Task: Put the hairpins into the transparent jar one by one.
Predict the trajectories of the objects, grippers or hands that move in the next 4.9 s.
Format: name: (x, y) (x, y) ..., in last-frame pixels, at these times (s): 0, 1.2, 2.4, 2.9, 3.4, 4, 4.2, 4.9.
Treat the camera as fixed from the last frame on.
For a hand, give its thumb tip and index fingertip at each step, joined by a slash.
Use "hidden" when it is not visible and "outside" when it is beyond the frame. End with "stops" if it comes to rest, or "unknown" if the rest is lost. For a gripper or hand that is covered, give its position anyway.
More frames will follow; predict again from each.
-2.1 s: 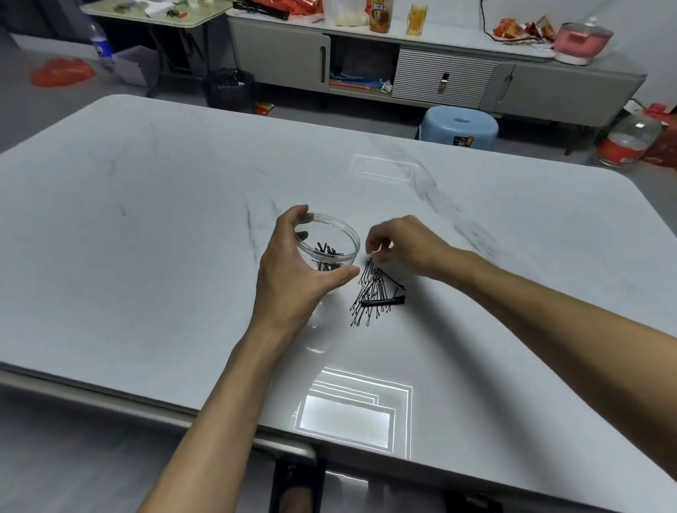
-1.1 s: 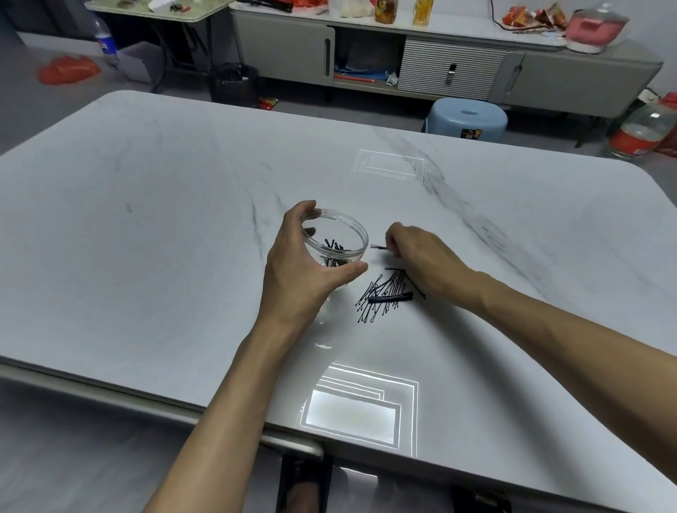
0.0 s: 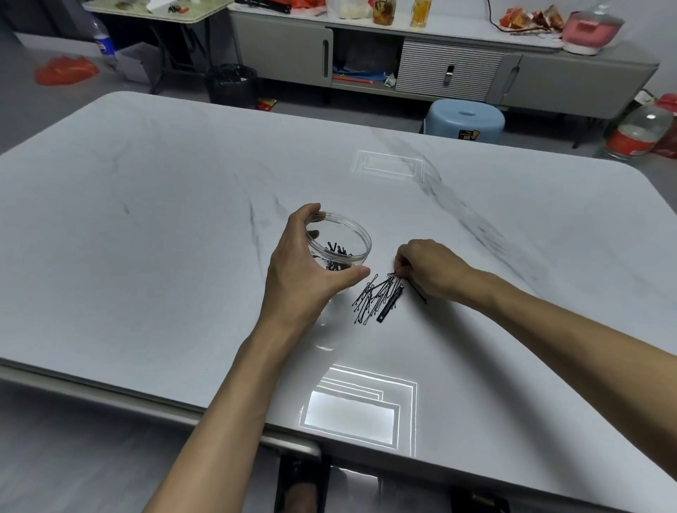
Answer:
transparent plastic jar: (337, 246) (339, 248) (321, 240) (326, 241) (326, 242) stops
left hand: (368, 270)/(322, 204) (369, 271)/(324, 206) (353, 259)/(300, 198) (360, 260)/(305, 200) (357, 263)/(307, 202) (360, 265)/(310, 203) stops
right hand: (411, 268)/(404, 274) (418, 254)/(404, 256) (365, 280)/(359, 284) (367, 285)/(359, 285) (389, 236)/(381, 237) (370, 282)/(364, 275) (370, 292)/(364, 292) (390, 200)/(385, 202)

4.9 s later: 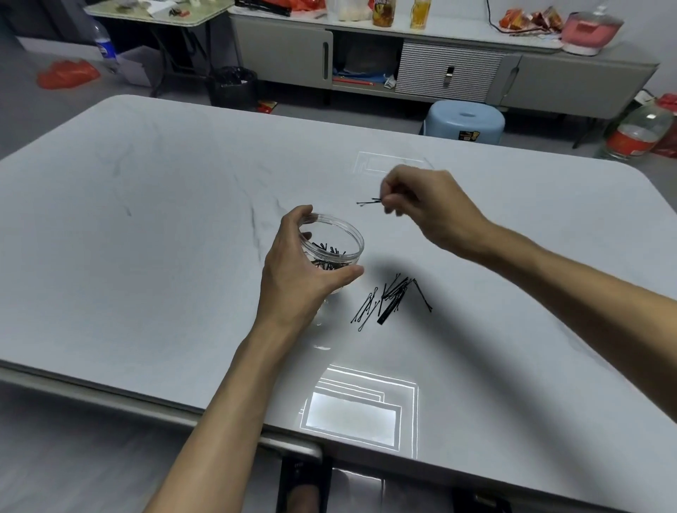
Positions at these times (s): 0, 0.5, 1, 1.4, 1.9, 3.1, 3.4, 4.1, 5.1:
transparent plastic jar: (331, 246) (328, 245) (330, 245) (329, 245) (329, 246) (332, 246) (330, 248) (345, 249) (358, 253)
thin black hairpin: hidden hidden hidden hidden hidden (369, 304) (385, 230) (398, 255) (409, 237)
left hand: (362, 267)/(314, 205) (358, 267)/(311, 203) (361, 269)/(312, 206) (359, 267)/(312, 204) (359, 267)/(311, 205) (360, 266)/(313, 205) (362, 268)/(315, 206) (374, 272)/(329, 208) (389, 278)/(347, 212)
right hand: (390, 201)/(385, 203) (379, 285)/(365, 282) (377, 290)/(366, 294) (391, 264)/(384, 266) (367, 225)/(362, 219) (393, 293)/(370, 290) (403, 235)/(393, 227) (401, 266)/(399, 259) (425, 235)/(422, 235)

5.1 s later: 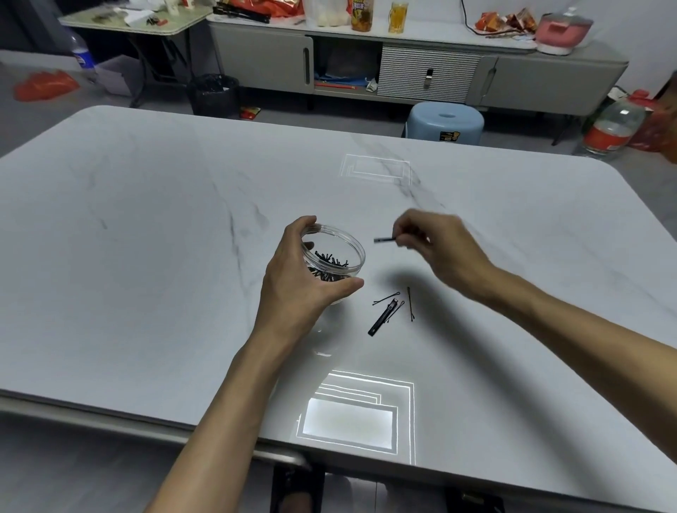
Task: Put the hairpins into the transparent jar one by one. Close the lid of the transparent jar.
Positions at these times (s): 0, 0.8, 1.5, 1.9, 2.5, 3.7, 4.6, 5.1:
transparent plastic jar: (332, 258) (346, 260) (347, 258) (353, 263) (348, 259) (390, 271) (532, 326) (534, 320)
wide black hair clip: (382, 317) (382, 317) (419, 289) (366, 240) (346, 259) (395, 269) (569, 336) (574, 329)
left hand: (363, 282)/(319, 217) (377, 286)/(333, 218) (375, 286)/(333, 218) (380, 290)/(343, 223) (377, 287)/(335, 219) (417, 301)/(378, 228) (563, 368)/(526, 283) (566, 361)/(519, 282)
right hand: (400, 237)/(397, 237) (379, 302)/(420, 310) (424, 290)/(433, 295) (367, 245)/(361, 244) (437, 306)/(434, 304) (404, 256)/(402, 252) (647, 423)/(666, 376) (672, 255)/(630, 255)

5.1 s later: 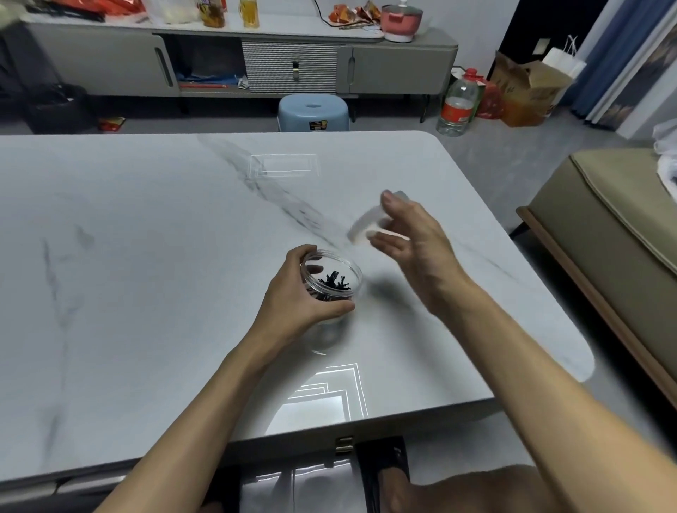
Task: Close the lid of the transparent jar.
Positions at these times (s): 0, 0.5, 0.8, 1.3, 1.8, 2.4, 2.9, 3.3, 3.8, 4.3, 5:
transparent plastic jar: (331, 278) (296, 266) (303, 274) (301, 274) (301, 278) (299, 281) (303, 285) (302, 284) (298, 283) (304, 278) (306, 278)
round translucent lid: (376, 216) (315, 252) (319, 259) (320, 260) (316, 263) (314, 268) (318, 271) (314, 268) (312, 271) (313, 261) (320, 263)
left hand: (354, 306)/(321, 248) (326, 297)/(313, 240) (330, 306)/(320, 244) (333, 305)/(322, 242) (339, 304)/(320, 239) (334, 308)/(319, 244) (336, 312)/(323, 246) (334, 313)/(322, 249) (334, 310)/(319, 249) (339, 303)/(320, 243) (344, 302)/(321, 240)
right hand: (383, 202)/(380, 207) (315, 279)/(321, 223) (319, 285)/(312, 229) (322, 289)/(312, 232) (304, 257)/(339, 251) (299, 265)/(330, 249) (299, 263)/(336, 256) (297, 270)/(325, 258) (297, 266)/(324, 252) (298, 259)/(327, 247) (302, 252)/(332, 236)

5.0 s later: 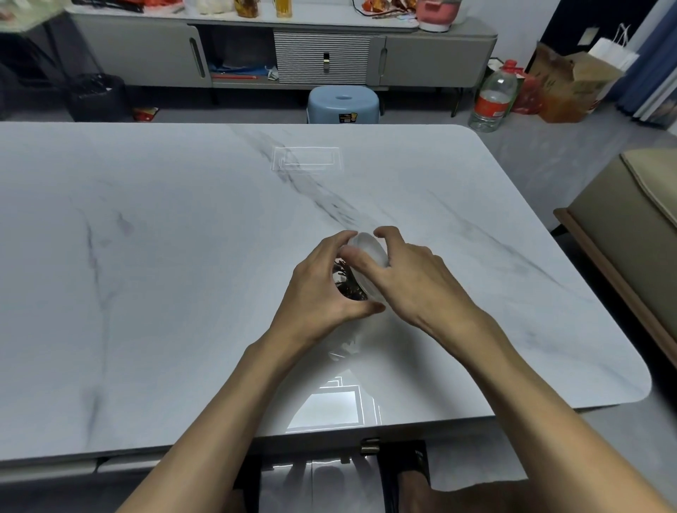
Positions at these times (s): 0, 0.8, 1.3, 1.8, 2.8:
transparent plastic jar: (350, 276) (345, 270) (352, 269) (446, 313) (642, 382)
round translucent lid: (369, 261) (360, 258) (363, 251) (460, 290) (649, 362)
left hand: (383, 303)/(361, 236) (373, 303)/(357, 238) (379, 295)/(359, 234) (427, 358)/(403, 277) (435, 330)/(416, 282)
right hand: (345, 249)/(371, 233) (342, 278)/(355, 228) (339, 260)/(360, 227) (433, 299)/(451, 262) (523, 285)/(514, 273)

